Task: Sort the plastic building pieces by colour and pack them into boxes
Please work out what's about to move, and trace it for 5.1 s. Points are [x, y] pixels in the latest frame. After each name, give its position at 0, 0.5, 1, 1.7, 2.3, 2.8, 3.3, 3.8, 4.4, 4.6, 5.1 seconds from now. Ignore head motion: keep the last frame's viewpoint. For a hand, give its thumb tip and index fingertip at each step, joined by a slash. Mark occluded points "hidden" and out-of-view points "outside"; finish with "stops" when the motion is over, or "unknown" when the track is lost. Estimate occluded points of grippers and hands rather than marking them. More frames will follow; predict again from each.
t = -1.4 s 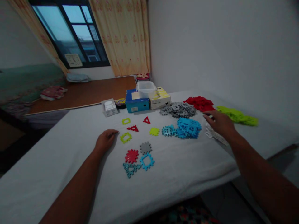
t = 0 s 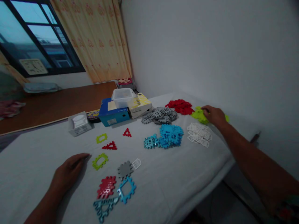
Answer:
small red triangle piece: [127, 133] [127, 133] [127, 133] [128, 134] [157, 105] [185, 108] hidden hidden hidden hidden hidden
red toothed triangle piece: [111, 146] [111, 146] [111, 146] [111, 146] [111, 146] [111, 146] [111, 146] [119, 143] [183, 103] hidden hidden
left hand: [84, 161]/[87, 157] [85, 161]/[89, 157] [85, 163]/[92, 158] [87, 163]/[94, 158] [87, 161]/[91, 158] [86, 161]/[89, 158] [86, 163]/[93, 158] stops
right hand: [202, 111]/[199, 109] [159, 144]/[155, 141] [139, 166]/[138, 166] [129, 141]/[129, 136] [159, 111]/[159, 109] [184, 108]/[187, 110] [128, 138]/[127, 137] [121, 146]/[119, 140] [181, 104]/[184, 102] [174, 101]/[175, 100] [108, 168]/[99, 163]

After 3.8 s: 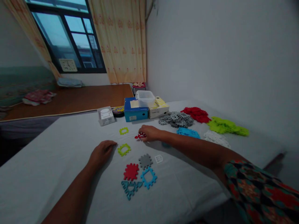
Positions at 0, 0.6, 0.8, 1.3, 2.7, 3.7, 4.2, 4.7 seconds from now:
red toothed triangle piece: [140, 136] [200, 111] hidden hidden hidden hidden hidden hidden
lime toothed square frame: [124, 149] [124, 149] [124, 149] [124, 151] [214, 123] hidden hidden hidden
small lime square frame: [124, 131] [124, 131] [124, 131] [124, 131] [124, 131] [127, 137] [206, 116] hidden
right hand: [142, 139]/[140, 134] [198, 111]/[200, 109] [192, 107]/[192, 106] [130, 155]/[123, 150] [211, 123]/[210, 121] [129, 142]/[127, 136] [205, 120]/[205, 115] [193, 125]/[191, 120]

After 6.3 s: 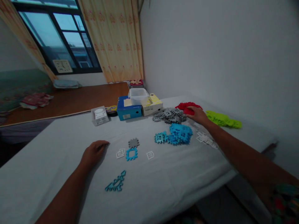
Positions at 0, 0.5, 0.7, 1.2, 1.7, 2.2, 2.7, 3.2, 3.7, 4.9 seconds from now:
grey toothed square piece: [134, 143] [134, 143] [134, 143] [135, 144] [171, 111] hidden hidden hidden hidden hidden
blue toothed square frame: [132, 154] [132, 154] [132, 154] [132, 154] [132, 154] [131, 156] [159, 137] hidden hidden hidden
teal toothed triangle piece: [117, 183] [117, 183] [117, 183] [117, 183] [117, 183] [117, 183] [117, 183] [128, 171] [160, 138] hidden
small white square grid piece: [150, 155] [150, 155] [150, 155] [150, 155] [150, 155] [150, 155] [150, 155] [150, 155] [150, 155] [198, 132]

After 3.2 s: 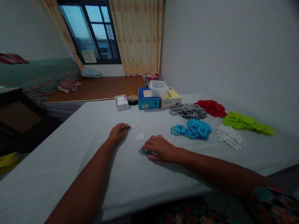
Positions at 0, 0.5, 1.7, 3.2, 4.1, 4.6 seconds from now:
teal toothed triangle piece: [146, 151] [177, 129] hidden hidden hidden hidden
small white square grid piece: [167, 143] [167, 143] [217, 130] hidden hidden hidden
pair of white square frames: [140, 136] [140, 136] [140, 136] [152, 140] [233, 127] hidden
right hand: [149, 156]/[144, 149] [169, 143]/[167, 139] [213, 134]/[206, 124] [151, 141]/[147, 138] [235, 125]/[234, 125] [241, 122]/[238, 124]

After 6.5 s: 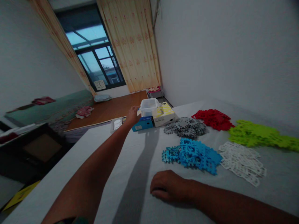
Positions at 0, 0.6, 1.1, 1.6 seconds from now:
clear plastic container: [149, 106] [151, 106] [146, 113] [143, 118]
blue cardboard box: [142, 121] [142, 121] [139, 128] [136, 134]
left hand: [140, 114]/[141, 107] [148, 112]/[149, 109] [137, 112]/[140, 112] [135, 123]/[137, 119]
right hand: [155, 197]/[151, 196] [156, 196]/[152, 196] [154, 196]/[152, 197] [156, 155]/[153, 152]

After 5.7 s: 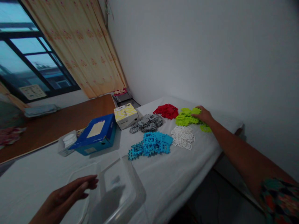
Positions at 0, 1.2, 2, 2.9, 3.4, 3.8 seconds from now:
handful of lime pieces: [195, 113] hidden [110, 163] stops
left hand: [86, 185]/[93, 179] [95, 190]/[95, 177] [99, 166]/[96, 156] [94, 164]/[93, 156] stops

